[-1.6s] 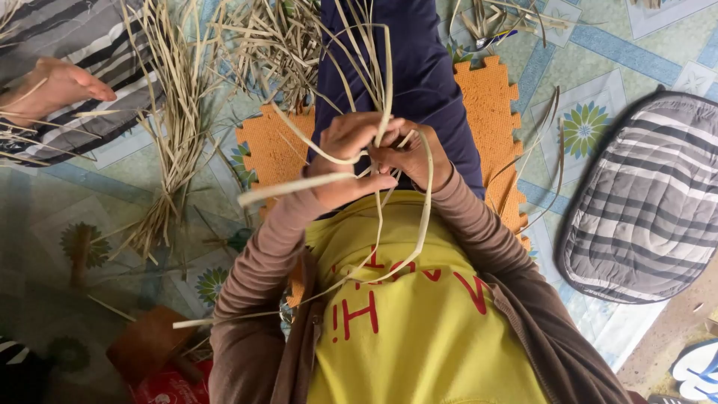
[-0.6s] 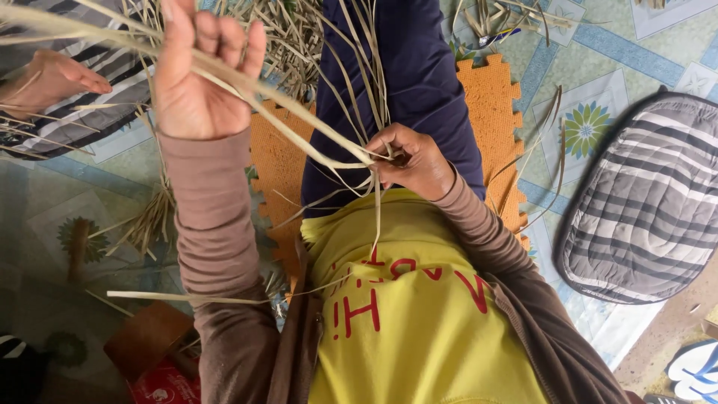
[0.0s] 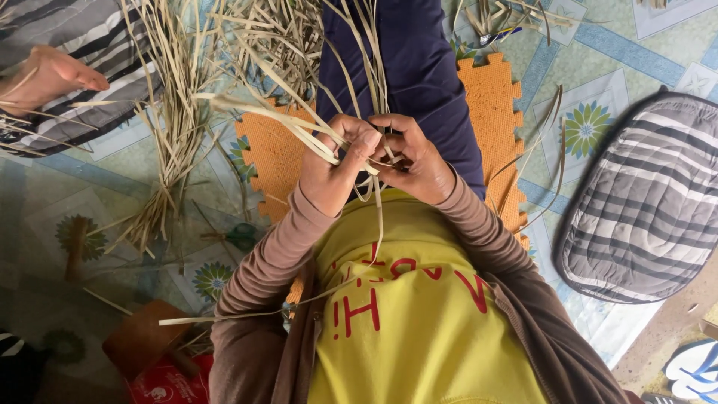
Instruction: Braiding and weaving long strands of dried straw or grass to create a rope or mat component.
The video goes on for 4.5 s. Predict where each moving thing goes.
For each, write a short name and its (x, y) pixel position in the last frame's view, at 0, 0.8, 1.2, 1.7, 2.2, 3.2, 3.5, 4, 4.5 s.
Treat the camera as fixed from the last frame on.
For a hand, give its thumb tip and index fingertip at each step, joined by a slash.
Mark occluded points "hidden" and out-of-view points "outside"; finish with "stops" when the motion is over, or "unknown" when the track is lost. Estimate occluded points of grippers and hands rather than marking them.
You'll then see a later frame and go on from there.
small bunch of long dried straw strands: (353, 155) (358, 159) (351, 165) (345, 156) (356, 156) (370, 171) (369, 173) (370, 174) (373, 178)
left hand: (374, 138)/(375, 141) (367, 135)/(377, 165) (366, 137)/(382, 161) (341, 122)/(370, 144) (327, 116)/(375, 135) (427, 215)/(429, 119) (405, 163)/(434, 135) (399, 178)/(436, 149) (392, 179)/(429, 146)
right hand: (378, 173)/(378, 119) (385, 167)/(383, 119) (375, 208)/(380, 113) (366, 178)/(379, 158) (380, 171)/(370, 168) (395, 176)/(378, 157) (386, 186)/(381, 162) (397, 186)/(396, 144) (418, 168)/(412, 174)

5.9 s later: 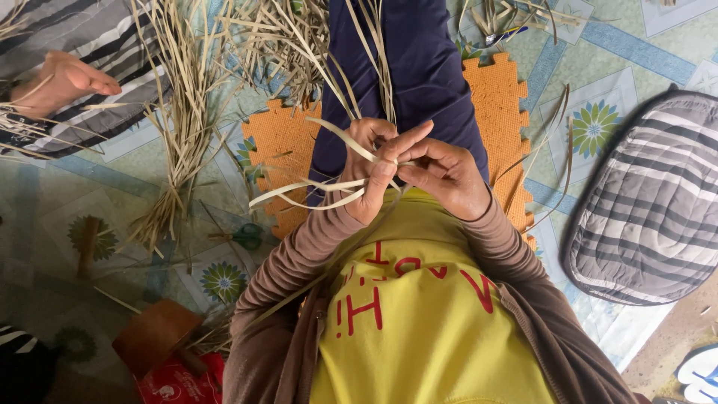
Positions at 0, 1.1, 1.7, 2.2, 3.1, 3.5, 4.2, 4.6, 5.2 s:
small bunch of long dried straw strands: (372, 166) (372, 160) (379, 162) (391, 171) (396, 164) (397, 162) (400, 177) (402, 178) (387, 167)
left hand: (397, 158)/(434, 127) (392, 143)/(378, 91) (405, 150)/(416, 146) (418, 209)/(415, 138) (410, 176)/(401, 164) (415, 183)/(399, 153) (402, 182)/(396, 182) (401, 180)/(395, 186) (406, 177)/(388, 170)
right hand: (407, 173)/(401, 163) (397, 164)/(386, 153) (393, 175)/(386, 160) (393, 188)/(388, 179) (401, 180)/(392, 158) (400, 171)/(402, 170) (402, 187)/(414, 166) (428, 194)/(431, 179) (407, 139)/(395, 129)

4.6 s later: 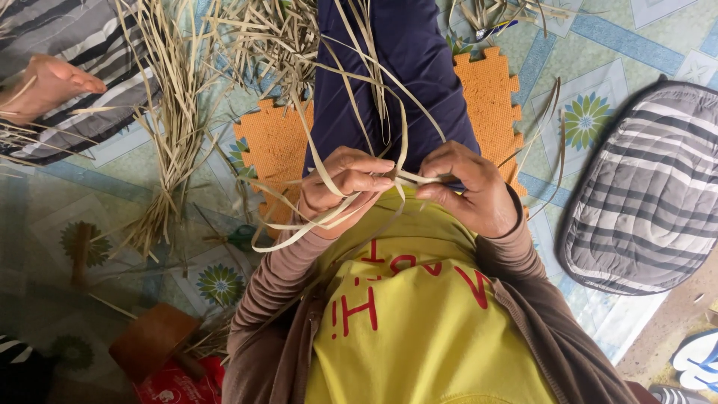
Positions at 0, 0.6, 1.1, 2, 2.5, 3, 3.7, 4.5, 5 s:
small bunch of long dried straw strands: (393, 178) (376, 168) (372, 154) (363, 145) (354, 109) (314, 124) (393, 168) (458, 134) (457, 142)
left hand: (392, 181)/(386, 187) (397, 177)/(378, 171) (395, 155)/(388, 151) (369, 94)/(366, 131) outside/(284, 42) outside (375, 183)/(359, 164) (358, 155)/(365, 155) (415, 156)/(412, 162)
right hand: (419, 194)/(421, 179) (395, 140)/(382, 130) (355, 193)/(381, 128) (372, 161)/(377, 174) (443, 154)/(430, 175) (437, 166)/(428, 182) (400, 203)/(437, 170) (647, 55)/(686, 56) (452, 142)/(417, 138)

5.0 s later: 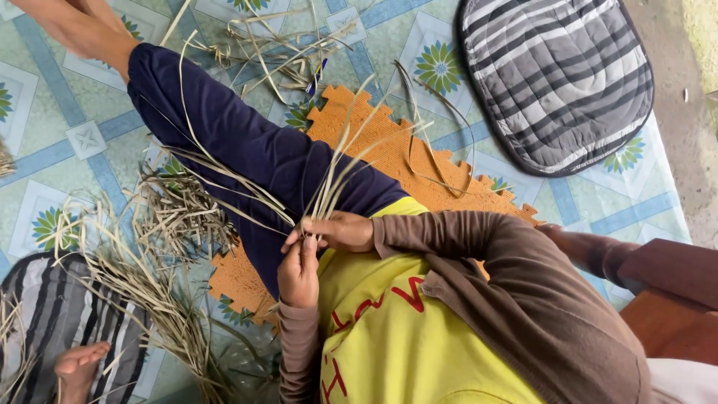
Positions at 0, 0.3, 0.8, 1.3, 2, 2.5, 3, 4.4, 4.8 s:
small bunch of long dried straw strands: (323, 205) (324, 198) (331, 187) (328, 210) (328, 219) (340, 184) (343, 182) (306, 259) (266, 276)
left hand: (310, 240)/(318, 240) (302, 262)/(317, 264) (296, 273)/(311, 278) (300, 273)/(314, 277) (328, 241)/(333, 246) (314, 262)/(322, 265) (305, 273)/(315, 275) (298, 271)/(294, 268) (185, 320)/(191, 361)
right hand: (306, 220)/(287, 236) (324, 153)/(314, 168) (356, 95)/(346, 106) (379, 76)/(415, 40) (312, 223)/(302, 240) (351, 123)/(343, 129) (374, 89)/(363, 95) (318, 252)/(308, 239) (336, 217)/(327, 209)

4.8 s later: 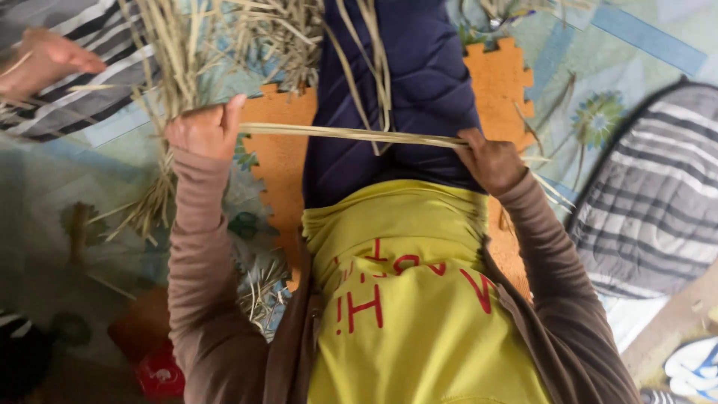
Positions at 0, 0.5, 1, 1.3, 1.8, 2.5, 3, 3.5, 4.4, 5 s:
small bunch of long dried straw strands: (353, 135) (384, 144) (432, 161) (359, 29) (354, 172) (349, 147) (355, 101) (429, 77) (433, 84) (426, 79)
left hand: (246, 96)/(219, 137) (309, 97)/(297, 86) (425, 172)/(412, 184) (57, 132)/(61, 128) (170, 143)/(217, 132) (255, 70)/(268, 63) (287, 9)/(308, 19) unknown
right hand: (456, 148)/(460, 133) (446, 144)/(454, 137) (437, 162)/(462, 146) (571, 51)/(605, 43) (401, 202)/(395, 178) (497, 238)/(501, 213) (408, 171)/(396, 168) (436, 146)/(420, 152) (445, 143)/(426, 159) (433, 156)/(430, 158)

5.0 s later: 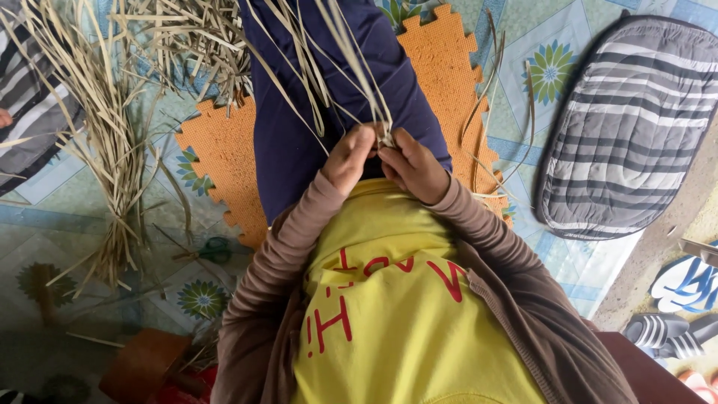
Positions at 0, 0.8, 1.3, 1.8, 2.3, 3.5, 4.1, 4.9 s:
small bunch of long dried straw strands: (361, 73) (355, 65) (356, 78) (355, 82) (350, 82) (364, 101) (378, 119) (377, 118)
left hand: (367, 128)/(381, 129) outside (383, 126)/(376, 129) (383, 127)/(374, 130) (389, 123)/(376, 127) (387, 128)/(383, 127) stops
right hand: (386, 150)/(384, 151) (385, 134)/(372, 143) (386, 135)/(380, 156) (386, 147)/(384, 167) (390, 141)/(383, 143) (381, 122)/(383, 111) (392, 119)/(395, 118) (397, 130)/(401, 126)

